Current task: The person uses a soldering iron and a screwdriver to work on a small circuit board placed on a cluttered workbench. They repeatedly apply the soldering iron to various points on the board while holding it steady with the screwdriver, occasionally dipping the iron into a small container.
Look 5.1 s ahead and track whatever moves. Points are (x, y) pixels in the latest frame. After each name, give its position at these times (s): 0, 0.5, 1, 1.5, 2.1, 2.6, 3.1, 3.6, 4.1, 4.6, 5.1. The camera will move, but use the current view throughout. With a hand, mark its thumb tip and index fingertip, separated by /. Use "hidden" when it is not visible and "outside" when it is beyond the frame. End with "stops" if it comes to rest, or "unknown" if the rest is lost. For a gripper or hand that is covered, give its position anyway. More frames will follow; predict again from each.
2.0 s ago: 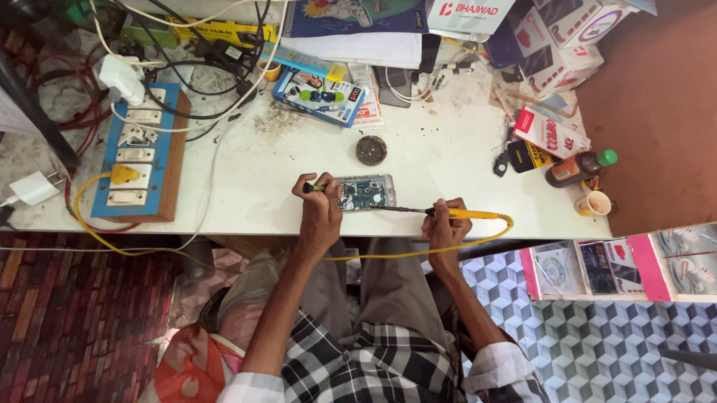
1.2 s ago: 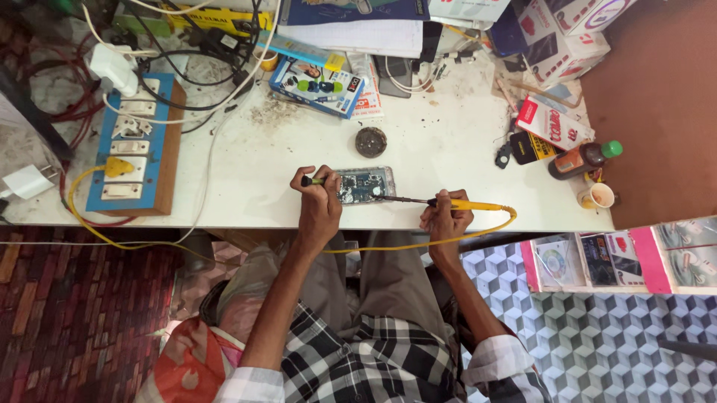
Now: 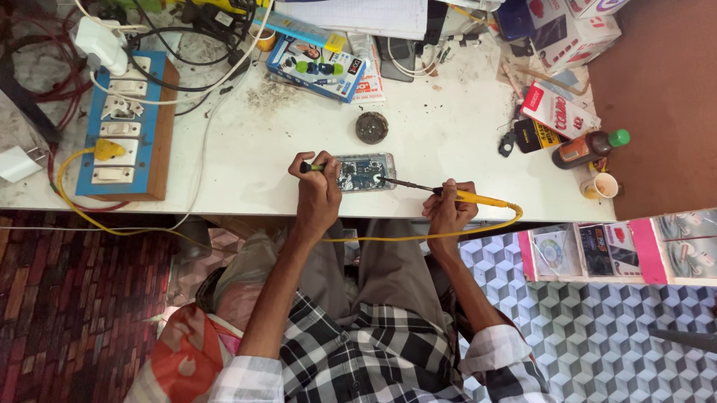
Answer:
right hand: (452, 181)/(448, 193) (450, 181)/(446, 195) (447, 182)/(442, 193) (447, 179)/(442, 192) (451, 171)/(445, 181) (446, 173)/(440, 184) (442, 174)/(434, 184) (440, 174)/(433, 182) (444, 174)/(437, 185) (453, 179)/(447, 188) (451, 178)/(446, 189)

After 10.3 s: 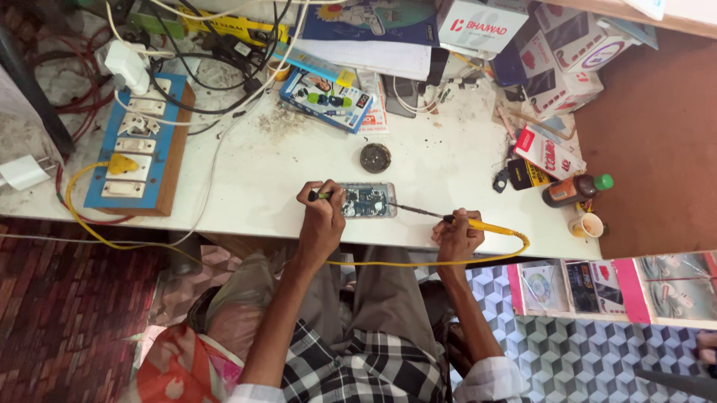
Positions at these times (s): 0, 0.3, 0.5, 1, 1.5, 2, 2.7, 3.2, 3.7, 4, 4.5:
yellow soldering iron: (459, 221) (457, 221) (454, 219) (454, 222) (459, 219) (464, 219) (475, 208) (465, 224) (476, 209) (472, 217) (469, 220)
green and black screwdriver: (322, 196) (321, 197) (320, 198) (314, 192) (313, 174) (320, 182) (321, 188) (335, 188) (329, 196) (330, 189) (339, 180)
left hand: (340, 192)/(323, 188) (339, 193)/(320, 188) (339, 194)/(320, 188) (332, 192)/(319, 180) (328, 172)/(316, 153) (334, 179)/(329, 161) (337, 187)/(325, 167) (348, 189)/(342, 162) (339, 195)/(326, 169) (340, 188)/(328, 159) (348, 181)/(348, 152)
right hand: (463, 209)/(457, 217) (460, 209)/(452, 216) (457, 208)/(451, 213) (457, 209)/(450, 219) (461, 208)/(455, 217) (473, 210)/(460, 212) (470, 206)/(472, 201) (457, 222)/(463, 216) (481, 208)/(476, 201) (478, 214)/(469, 207) (473, 216)/(464, 210)

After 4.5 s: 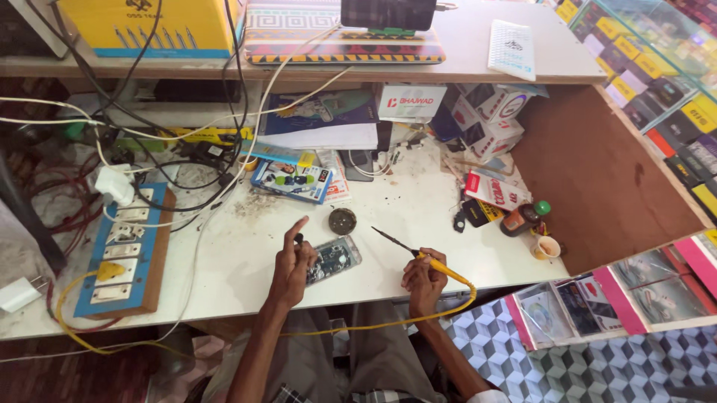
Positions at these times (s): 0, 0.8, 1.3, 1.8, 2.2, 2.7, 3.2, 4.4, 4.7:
yellow soldering iron: (427, 259) (407, 253) (409, 258) (406, 261) (415, 253) (414, 255) (412, 254) (416, 258) (418, 260)
green and black screwdriver: (300, 243) (263, 255) (292, 225) (284, 234) (280, 238) (280, 243) stops
left hand: (307, 242)/(306, 217) (274, 250)/(259, 231) (298, 227)/(289, 198) (293, 233)/(282, 209) (293, 234)/(283, 220) (294, 238)/(285, 231) (292, 237)/(285, 230) (291, 240)/(282, 237) (292, 240)/(283, 237)
right hand: (428, 254)/(422, 250) (407, 247)/(401, 249) (407, 248)/(403, 255) (402, 252)/(398, 258) (417, 246)/(409, 250) (413, 246)/(407, 252) (411, 245)/(408, 252) (417, 248)/(412, 256) (419, 249)/(415, 257)

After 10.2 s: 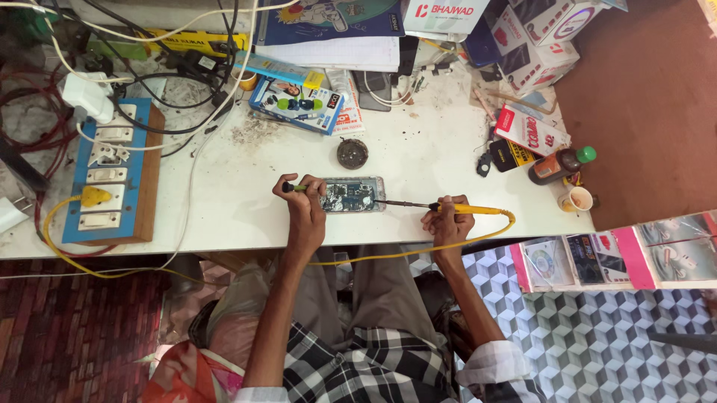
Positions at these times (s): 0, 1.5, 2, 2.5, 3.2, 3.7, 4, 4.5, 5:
yellow soldering iron: (446, 207) (435, 184) (396, 177) (398, 180) (409, 181) (406, 177) stops
right hand: (449, 196)/(441, 204) (433, 176)/(432, 179) (387, 172)/(390, 169) (389, 176)/(391, 174) (404, 176)/(405, 178) (403, 171)/(403, 172) stops

